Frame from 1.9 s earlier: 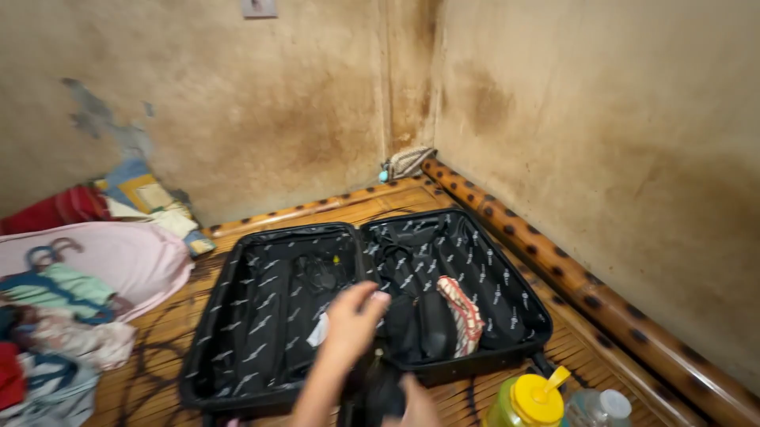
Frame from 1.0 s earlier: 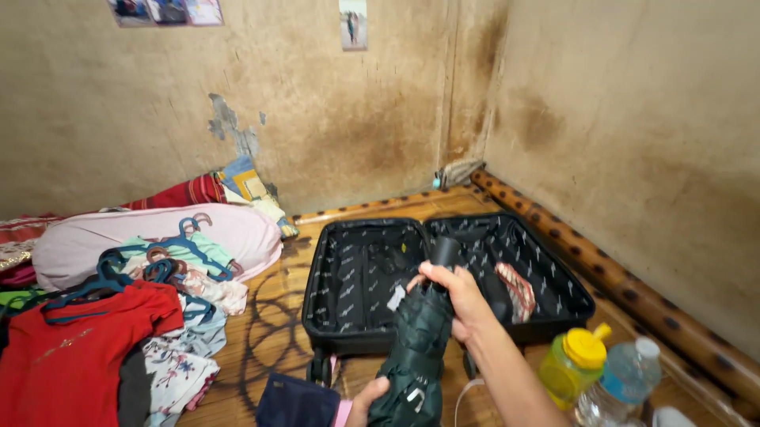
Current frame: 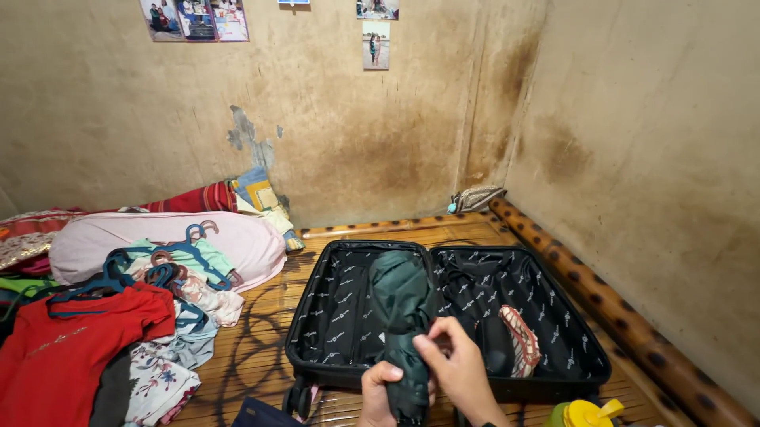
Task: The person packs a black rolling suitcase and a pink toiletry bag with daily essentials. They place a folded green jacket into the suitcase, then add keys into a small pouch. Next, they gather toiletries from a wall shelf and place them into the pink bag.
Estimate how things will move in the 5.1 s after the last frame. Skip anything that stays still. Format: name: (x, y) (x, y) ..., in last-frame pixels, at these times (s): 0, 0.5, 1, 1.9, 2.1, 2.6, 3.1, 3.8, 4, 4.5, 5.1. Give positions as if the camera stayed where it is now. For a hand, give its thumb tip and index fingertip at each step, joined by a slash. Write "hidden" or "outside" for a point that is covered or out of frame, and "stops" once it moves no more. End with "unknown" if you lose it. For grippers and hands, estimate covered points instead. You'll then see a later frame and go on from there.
dark green folding umbrella: (405, 332) (385, 334) (417, 325) (371, 306) (362, 309) (378, 319) (352, 336) (362, 327) (368, 326) (371, 332) (411, 334)
left hand: (395, 371)/(426, 365) (363, 364)/(407, 371) (411, 406)/(422, 398) (378, 383)/(371, 390) (389, 392)/(374, 375) (394, 400)/(374, 396) (385, 397)/(380, 368) (362, 398)/(365, 372) (366, 405)/(372, 372) (385, 411)/(379, 371) (407, 413)/(392, 367)
right hand: (422, 342)/(432, 342) (439, 322)/(420, 328) (440, 307)/(395, 307) (460, 325)/(462, 320) (421, 317)/(430, 299) (430, 298)/(389, 299) (422, 303)/(408, 297) (416, 325)/(414, 309) (441, 305)/(435, 295) (423, 314)/(414, 313) (454, 344)/(440, 328)

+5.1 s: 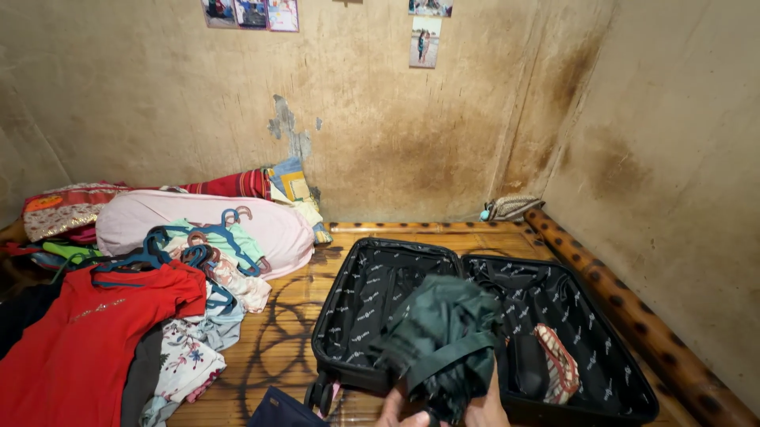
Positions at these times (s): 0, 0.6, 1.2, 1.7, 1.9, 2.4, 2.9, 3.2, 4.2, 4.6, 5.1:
dark green folding umbrella: (442, 342) (424, 341) (416, 342) (412, 340) (417, 345) (424, 344) (430, 348) (429, 350) (429, 338) (399, 336) (390, 311)
left hand: (434, 424)/(419, 373) (433, 421)/(415, 371) (434, 418)/(412, 368) (420, 412)/(402, 364) (423, 413)/(393, 367) (429, 413)/(395, 354) (401, 374)/(391, 347) (403, 372)/(397, 353) (437, 390)/(404, 343) (404, 374)/(396, 344) (390, 353)/(365, 308)
right hand: (489, 358)/(473, 339) (446, 303)/(450, 294) (421, 322)/(416, 312) (426, 325)/(415, 325) (428, 330)/(415, 333) (422, 330)/(409, 332) (432, 334)/(418, 342) (429, 338)/(418, 345) (422, 339)/(410, 340) (437, 322)/(417, 339) (422, 358)/(429, 371)

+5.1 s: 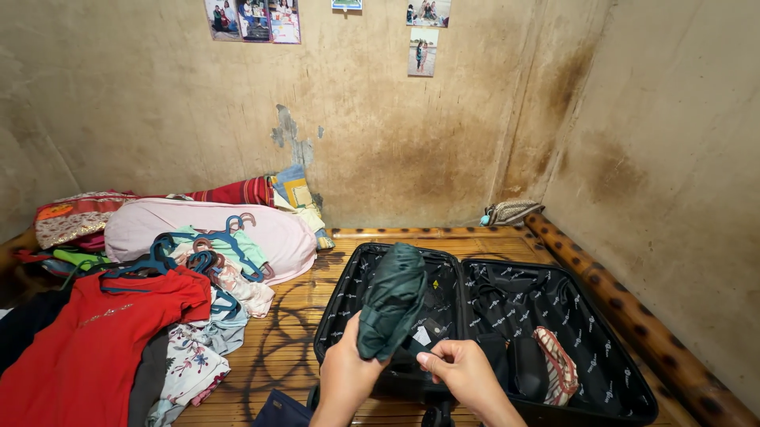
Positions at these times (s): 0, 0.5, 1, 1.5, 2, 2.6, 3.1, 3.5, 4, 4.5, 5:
dark green folding umbrella: (389, 311) (412, 310) (432, 316) (435, 329) (440, 345) (500, 326) (571, 340) (569, 371) (595, 386) (595, 386) hidden
yellow water bottle: hidden hidden hidden hidden outside outside outside outside outside outside (482, 414)
left hand: (389, 352)/(365, 308) (388, 363)/(378, 297) (396, 346)/(398, 306) (398, 364)/(409, 321) (401, 394)/(414, 329) (511, 331)/(499, 323) (535, 379)/(528, 373) (508, 400)/(504, 396) outside outside (486, 393)/(460, 341)
right hand: (421, 357)/(427, 370) (418, 341)/(420, 361) (424, 337)/(422, 358) (438, 332)/(419, 352) (428, 359)/(415, 343) (501, 382)/(506, 382) (571, 363)/(577, 380) (559, 384)/(566, 388) (591, 338)/(582, 324) outside outside

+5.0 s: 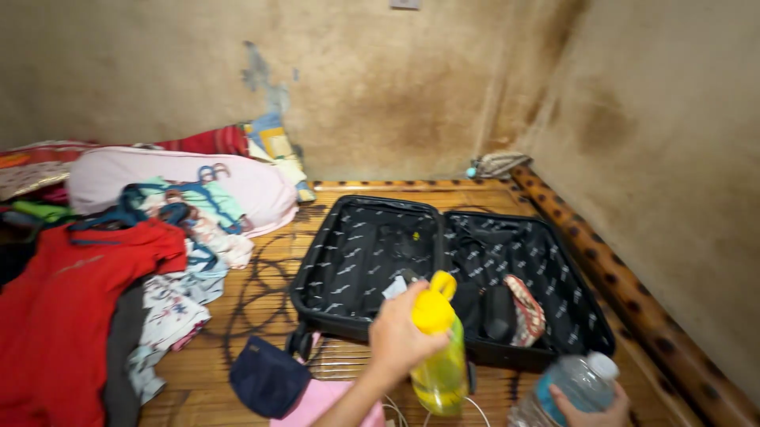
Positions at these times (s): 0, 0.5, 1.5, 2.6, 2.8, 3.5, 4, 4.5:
yellow water bottle: (437, 353) (242, 283) (229, 301) (256, 306) stops
clear plastic water bottle with blue label: (568, 395) (317, 273) (273, 266) (277, 271) stops
navy blue pouch: (268, 377) (268, 377) (268, 377) (275, 374) outside outside outside outside
left hand: (445, 334)/(424, 285) (254, 257)/(222, 232) (239, 290)/(215, 269) (256, 385)/(248, 387) outside outside outside outside
right hand: (552, 378)/(614, 372) (329, 261)/(354, 230) (267, 262)/(295, 233) outside outside outside outside outside

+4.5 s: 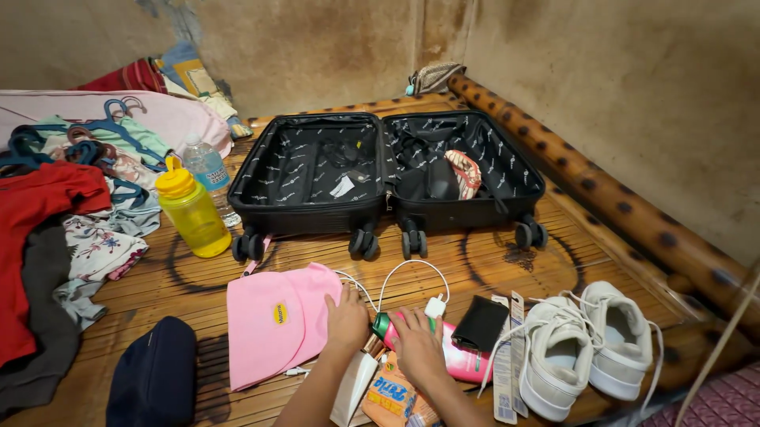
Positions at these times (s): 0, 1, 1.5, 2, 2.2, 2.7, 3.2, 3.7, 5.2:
red and cream plaid pouch: (464, 173) (464, 173) (464, 173) (464, 173) (464, 173) (468, 183) (368, 166) (252, 372) (221, 411)
small metal key ring with keys: hidden (336, 315) (253, 355) hidden hidden hidden hidden hidden hidden
left hand: (366, 311)/(362, 304) (285, 322)/(278, 310) (150, 375)/(149, 369) (237, 311)/(239, 304) (312, 251)/(313, 246) (359, 232)/(360, 229) (390, 201)/(361, 162) (225, 353)/(224, 323) outside/(176, 409)
right hand: (395, 340)/(392, 313) (343, 298)/(324, 296) (252, 324)/(243, 347) (315, 283)/(307, 297) (395, 224)/(385, 236) (479, 162)/(485, 168) (393, 145)/(397, 153) (230, 345)/(228, 319) (266, 343)/(269, 346)

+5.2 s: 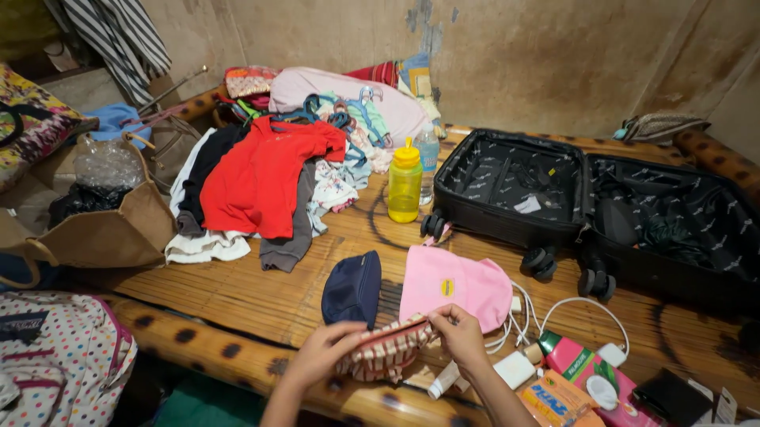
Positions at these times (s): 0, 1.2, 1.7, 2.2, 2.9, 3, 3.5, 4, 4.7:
red and cream plaid pouch: (386, 350) (404, 351) (397, 358) (389, 355) (388, 351) (388, 351) (388, 352) (388, 348) (394, 353)
left hand: (359, 337)/(364, 329) (384, 357)/(379, 338) (368, 325)/(370, 320) (397, 359)/(394, 357) (410, 339)/(409, 333) (409, 338)/(419, 333) (412, 348)/(415, 343) (401, 338)/(401, 326) (401, 237)/(406, 242)
right hand: (432, 316)/(432, 320) (419, 389)/(407, 348) (422, 404)/(415, 383) (419, 389)/(409, 374) (412, 390)/(408, 379) (413, 392)/(408, 381) (414, 387)/(406, 377) (413, 352)/(402, 348) (484, 317)/(477, 320)

